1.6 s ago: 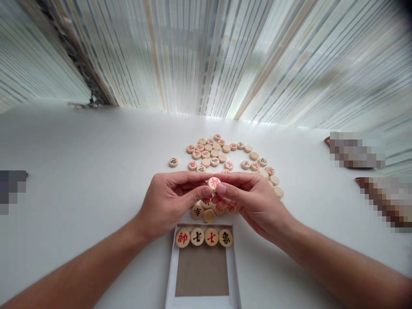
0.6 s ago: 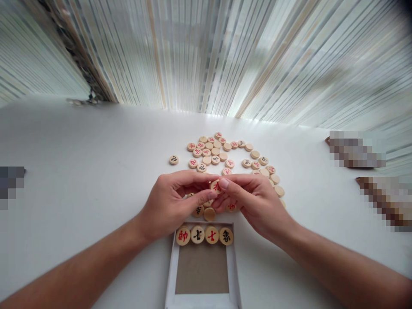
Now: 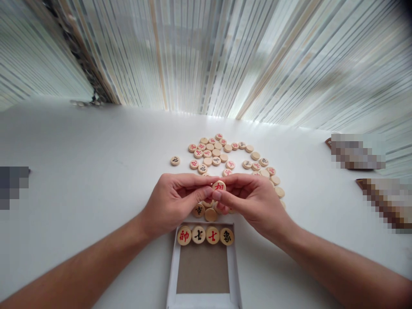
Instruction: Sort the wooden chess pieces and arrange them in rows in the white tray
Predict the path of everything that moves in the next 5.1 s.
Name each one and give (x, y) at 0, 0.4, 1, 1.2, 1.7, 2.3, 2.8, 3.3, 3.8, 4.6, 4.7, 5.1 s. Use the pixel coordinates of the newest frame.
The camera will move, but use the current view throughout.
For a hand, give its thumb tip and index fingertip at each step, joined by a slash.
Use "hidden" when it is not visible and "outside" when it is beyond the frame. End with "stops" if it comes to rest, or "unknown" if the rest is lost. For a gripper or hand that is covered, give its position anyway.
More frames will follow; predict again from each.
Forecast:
round wooden chess piece with red 相 character: (220, 187) (217, 192) (217, 191) (216, 190) (215, 188) (215, 183) (216, 183) stops
left hand: (217, 191)/(225, 179) (215, 198)/(230, 188) (220, 206)/(225, 193) (222, 206)/(222, 190) (216, 189)/(222, 181) (213, 190)/(218, 180) (212, 188)/(217, 180) (217, 193)/(216, 174) (220, 193)/(215, 175) (218, 193)/(213, 182) (217, 192)/(212, 179) (218, 190)/(214, 175)
right hand: (209, 203)/(210, 188) (210, 199)/(214, 200) (217, 201)/(212, 191) (217, 203)/(213, 189) (207, 202)/(208, 189) (210, 197)/(210, 185) (216, 190)/(212, 177) (217, 186)/(213, 175) (217, 189)/(217, 181) (216, 190)/(218, 179) (215, 191)/(216, 178) (216, 190)/(214, 173)

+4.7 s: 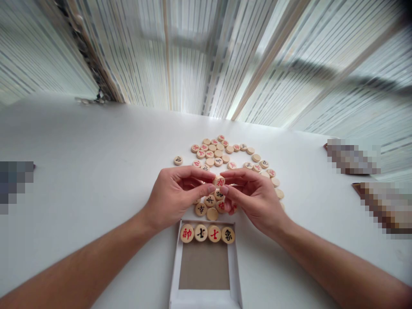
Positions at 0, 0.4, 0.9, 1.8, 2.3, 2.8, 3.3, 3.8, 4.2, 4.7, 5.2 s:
round wooden chess piece with red 相 character: (220, 182) (219, 180) (220, 186) (223, 190) (225, 193) (221, 188) (223, 193) (223, 195) (206, 252) (189, 251) (186, 249)
left hand: (222, 192)/(217, 179) (222, 189)/(218, 175) (222, 192)/(220, 175) (223, 200)/(230, 184) (222, 200)/(234, 186) (221, 194)/(227, 183) (216, 193)/(225, 195) (205, 179)/(210, 175) (211, 186)/(216, 188) (184, 196)/(191, 197) (187, 197)/(192, 200)
right hand: (219, 191)/(220, 178) (220, 190)/(218, 173) (225, 177)/(220, 198) (222, 186)/(224, 198) (219, 194)/(224, 200) (220, 195)/(216, 189) (220, 206)/(216, 184) (219, 214)/(219, 195) (213, 269)/(202, 267) (191, 264)/(184, 264) (191, 264)/(183, 261)

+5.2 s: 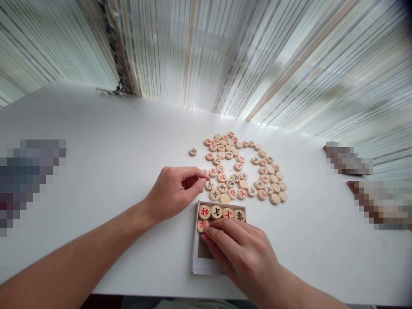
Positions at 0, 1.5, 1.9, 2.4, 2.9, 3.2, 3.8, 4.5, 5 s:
round wooden chess piece with red 相 character: (245, 143) (245, 143) (245, 143) (245, 143) (245, 143) (245, 143) (236, 152) stops
left hand: (206, 181)/(209, 184) (194, 106)/(201, 106) (233, 127)/(231, 136) (215, 144)/(212, 152) (213, 139)/(199, 153) (216, 144)/(203, 157) (223, 146)/(218, 152) (236, 158)/(236, 154) (237, 158)/(240, 155)
right hand: (211, 234)/(203, 232) (259, 156)/(252, 161) (267, 158)/(260, 158) (270, 155)/(263, 155) (266, 148)/(259, 147) (247, 143)/(240, 136) (240, 148)/(234, 145) (239, 154)/(237, 153) (240, 154)/(241, 156)

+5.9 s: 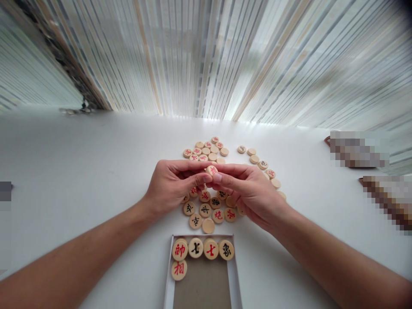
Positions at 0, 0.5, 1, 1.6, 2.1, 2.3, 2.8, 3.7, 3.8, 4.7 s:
left hand: (218, 183)/(216, 163) (217, 186)/(220, 170) (215, 181)/(220, 164) (217, 181)/(220, 164) (215, 189)/(227, 175) (219, 195)/(225, 174) (213, 178)/(214, 166) (213, 182)/(213, 167) (214, 183)/(213, 163) (217, 174)/(211, 169)
right hand: (210, 176)/(204, 167) (213, 182)/(217, 178) (216, 170)/(215, 173) (207, 185)/(211, 174) (207, 190)/(220, 189) (207, 184)/(215, 187) (213, 181)/(208, 171) (213, 179)/(213, 169) (213, 177)/(213, 164) (215, 172)/(208, 167)

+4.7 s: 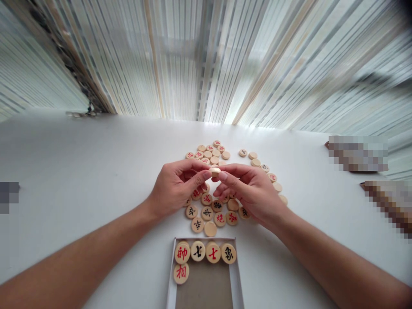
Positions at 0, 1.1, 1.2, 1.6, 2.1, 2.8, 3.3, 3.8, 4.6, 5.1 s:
round wooden chess piece with red 相 character: (215, 172) (217, 174) (218, 175) (219, 178) (220, 179) (215, 177) (216, 180) (217, 180) (185, 280) (181, 275)
left hand: (219, 177)/(214, 172) (220, 183)/(220, 169) (219, 185)/(221, 170) (219, 188)/(225, 177) (217, 187)/(225, 175) (213, 181)/(215, 175) (214, 179)/(216, 173) (205, 173)/(208, 173) (171, 191)/(180, 187) (172, 192)/(181, 187)
right hand: (217, 175)/(211, 170) (214, 183)/(215, 171) (212, 188)/(216, 174) (214, 177)/(214, 186) (213, 182)/(213, 182) (213, 181)/(208, 173) (212, 189)/(211, 170) (211, 194)/(215, 180) (182, 299)/(178, 289) (176, 296)/(176, 290)

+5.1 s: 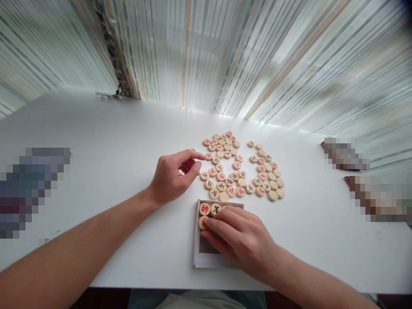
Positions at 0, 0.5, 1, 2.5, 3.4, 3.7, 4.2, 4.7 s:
left hand: (201, 164)/(206, 162) (201, 164)/(206, 162) (225, 137)/(230, 139) (217, 153)/(208, 162) stops
right hand: (205, 230)/(203, 228) (213, 231)/(214, 231) (243, 183)/(241, 190) (291, 135)/(269, 154) (262, 159)/(260, 176) (269, 180)/(256, 198) (268, 178)/(256, 194) (270, 176)/(255, 191)

